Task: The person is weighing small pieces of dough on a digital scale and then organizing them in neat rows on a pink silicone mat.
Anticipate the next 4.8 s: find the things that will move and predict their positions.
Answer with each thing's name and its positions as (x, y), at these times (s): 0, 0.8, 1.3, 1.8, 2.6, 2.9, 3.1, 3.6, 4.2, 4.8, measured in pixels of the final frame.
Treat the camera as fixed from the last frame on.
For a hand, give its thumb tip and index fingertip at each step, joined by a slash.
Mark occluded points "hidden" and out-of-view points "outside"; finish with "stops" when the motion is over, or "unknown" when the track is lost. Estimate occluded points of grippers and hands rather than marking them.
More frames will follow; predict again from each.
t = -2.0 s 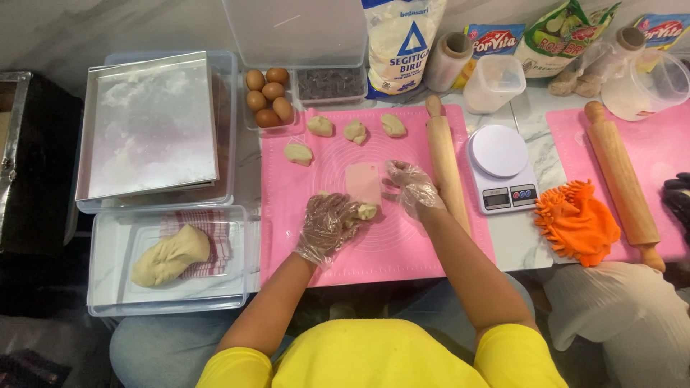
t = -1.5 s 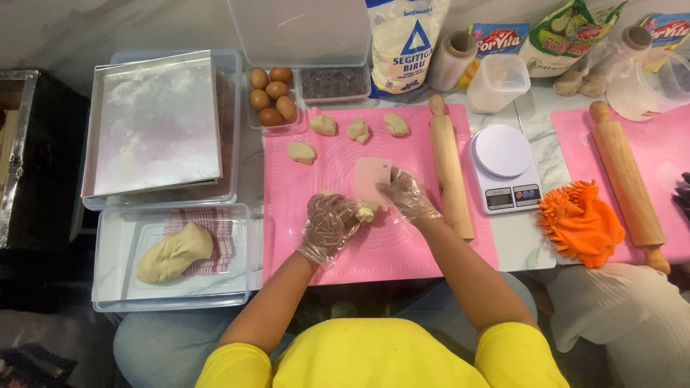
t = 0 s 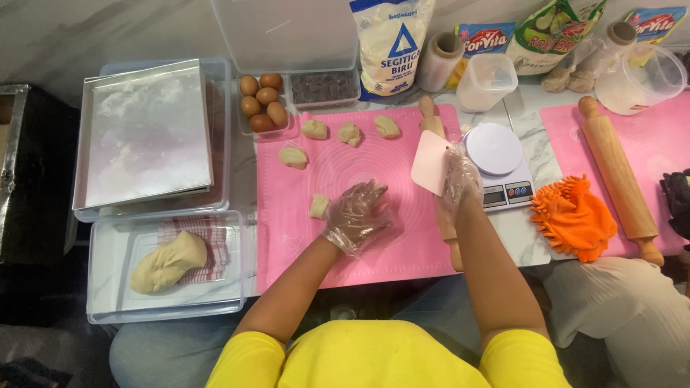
pink plastic dough scraper: (432, 163) (384, 181) (378, 184) (383, 177) (381, 186) (387, 179) (404, 169) (408, 168) (410, 167) (375, 186)
left hand: (384, 205)/(384, 190) (373, 209)/(375, 194) (381, 211)/(377, 198) (382, 219)/(375, 208) (368, 197)/(372, 191) (364, 197)/(357, 190) (361, 198)/(356, 191) (326, 194)/(319, 188) (338, 203)/(323, 187) (375, 215)/(364, 211)
right hand: (452, 150)/(447, 154) (403, 181)/(399, 159) (384, 197)/(378, 175) (383, 182)/(389, 161) (390, 182)/(386, 174) (390, 173)/(398, 158) (406, 165)/(413, 148) (405, 164)/(411, 149) (407, 163)/(414, 150) (387, 198)/(393, 174)

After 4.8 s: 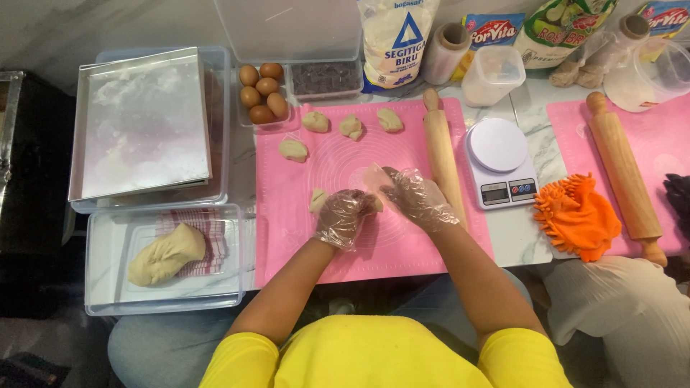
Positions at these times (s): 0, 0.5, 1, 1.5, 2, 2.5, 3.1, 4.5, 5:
pink plastic dough scraper: (376, 181) (368, 190) (394, 164) (382, 178) (405, 164) (401, 171) (401, 182) stops
small dough portion: (373, 203) (372, 202) (371, 202) (366, 205) (369, 200) (369, 200) (365, 202) (503, 143) (503, 143)
left hand: (377, 211)/(365, 206) (374, 197)/(361, 199) (367, 206)/(363, 187) (350, 194)/(363, 185) (319, 194)/(313, 179) (333, 199)/(318, 196) (325, 206)/(309, 182) (304, 194)/(306, 192) (312, 199)/(306, 186)
right hand: (389, 193)/(395, 169) (366, 197)/(369, 187) (393, 161)/(400, 145) (382, 171)/(383, 158) (450, 163)/(466, 163) (397, 168)/(405, 150) (363, 214)/(359, 195) (627, 136)/(586, 125) (646, 151)/(604, 133)

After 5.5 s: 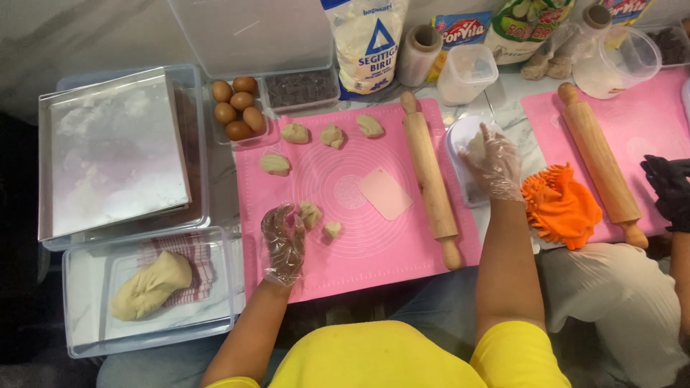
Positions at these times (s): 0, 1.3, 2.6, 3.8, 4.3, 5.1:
small dough portion: (475, 145) (314, 170) stops
rounded dough portion: (309, 213) (309, 213) (300, 217) (352, 218) (365, 215) (338, 235)
tiny dough lump: (332, 230) (332, 230) (357, 203) hidden hidden hidden
left hand: (305, 213)/(294, 201) (298, 215)/(301, 211) (300, 216)/(296, 215) (305, 228)/(313, 201) (317, 224)/(314, 196) (314, 214)/(332, 203)
right hand: (457, 153)/(481, 125) (311, 166)/(321, 128) (353, 200)/(351, 197) (340, 217)/(339, 215) (347, 225)/(350, 215) (328, 248)/(329, 230)

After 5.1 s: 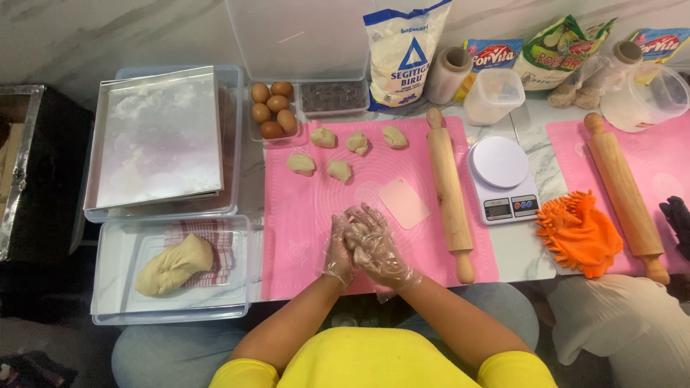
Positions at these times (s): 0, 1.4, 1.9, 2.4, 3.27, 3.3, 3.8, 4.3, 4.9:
rounded dough portion: (357, 234) (366, 253) (383, 237) (392, 236) (369, 231) (371, 231) (365, 241) (359, 242) (512, 160)
left hand: (336, 211)/(354, 203) (354, 229)/(362, 210) (328, 221)/(337, 197) (326, 218)/(338, 198) (343, 216)/(365, 204) (341, 216)/(359, 202) (364, 246)/(355, 215) (355, 246)/(337, 204) (336, 237)/(334, 201)
right hand: (348, 243)/(350, 227) (385, 233)/(384, 208) (423, 218)/(384, 202) (393, 233)/(393, 231) (379, 228)/(376, 219) (378, 226)/(375, 217) (383, 221)/(388, 189) (356, 258)/(353, 236) (498, 162)/(519, 151)

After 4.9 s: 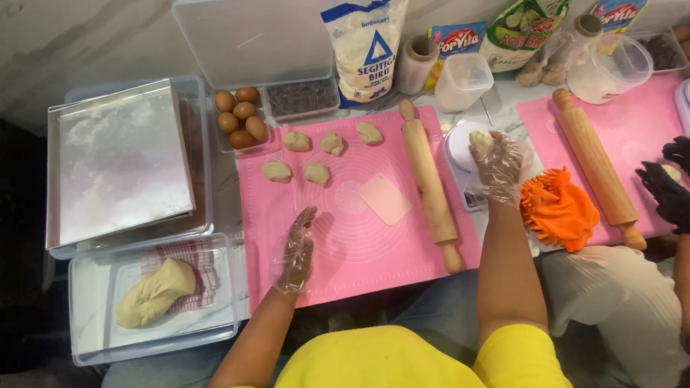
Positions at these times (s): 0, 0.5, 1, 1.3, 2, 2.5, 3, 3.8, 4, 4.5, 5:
pink plastic dough scraper: (385, 199) (385, 199) (385, 199) (385, 199) (385, 199) (385, 199) (372, 202) (347, 215) (343, 214) (371, 200) (356, 209)
rounded dough portion: (481, 141) (475, 147) (475, 147) (475, 147) (392, 181) (346, 228) (345, 228) (344, 228) (340, 229) stops
left hand: (313, 241)/(309, 204) (310, 238)/(306, 208) (308, 238)/(306, 208) (312, 241)/(310, 204) (335, 239)/(314, 207) (353, 234)/(342, 222) (350, 232)/(345, 221) (350, 248)/(352, 239) (352, 252)/(357, 246) (344, 231)/(342, 226) (339, 229)/(323, 203)
right hand: (468, 145)/(487, 131) (584, 179)/(569, 164) (582, 158)/(565, 150) (489, 147)/(515, 125) (393, 186)/(396, 164) (370, 228)/(362, 189) (375, 210)/(380, 171) (356, 218)/(353, 203) (351, 227)/(350, 202) (369, 207)/(375, 169) (365, 199)/(359, 189)

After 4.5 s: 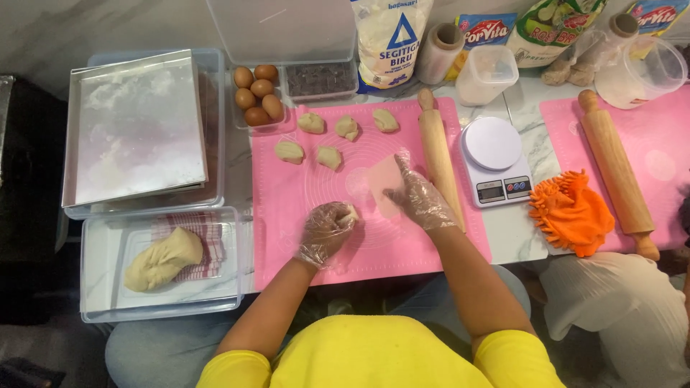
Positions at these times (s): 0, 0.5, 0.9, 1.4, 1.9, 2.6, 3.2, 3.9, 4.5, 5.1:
pink plastic dough scraper: (387, 186) (371, 194) (345, 203) (314, 185) (302, 178) (308, 181) (309, 178) (308, 179) (303, 182) (297, 181)
rounded dough portion: (347, 216) (348, 216) (348, 217) (349, 217) (349, 217) (483, 138) (493, 148) (493, 148) (493, 148) (489, 129)
thin dough sliver: hidden hidden hidden (411, 163) (368, 181) (368, 166) stops
left hand: (353, 218)/(352, 213) (350, 215)/(336, 188) (333, 214)/(330, 200) (307, 204)/(301, 189) (273, 212)/(278, 189) (295, 205)/(290, 195) (296, 205)/(290, 196) (296, 206)/(291, 197) (288, 204)/(285, 200) (284, 202)/(281, 201)
right hand: (382, 196)/(391, 158) (379, 187)/(373, 177) (377, 191)/(379, 179) (403, 169)/(406, 158) (364, 197)/(366, 172) (469, 142)/(478, 131) (598, 124)/(585, 113) (672, 171)/(649, 134) (502, 144)/(526, 123) (485, 134)/(490, 127)

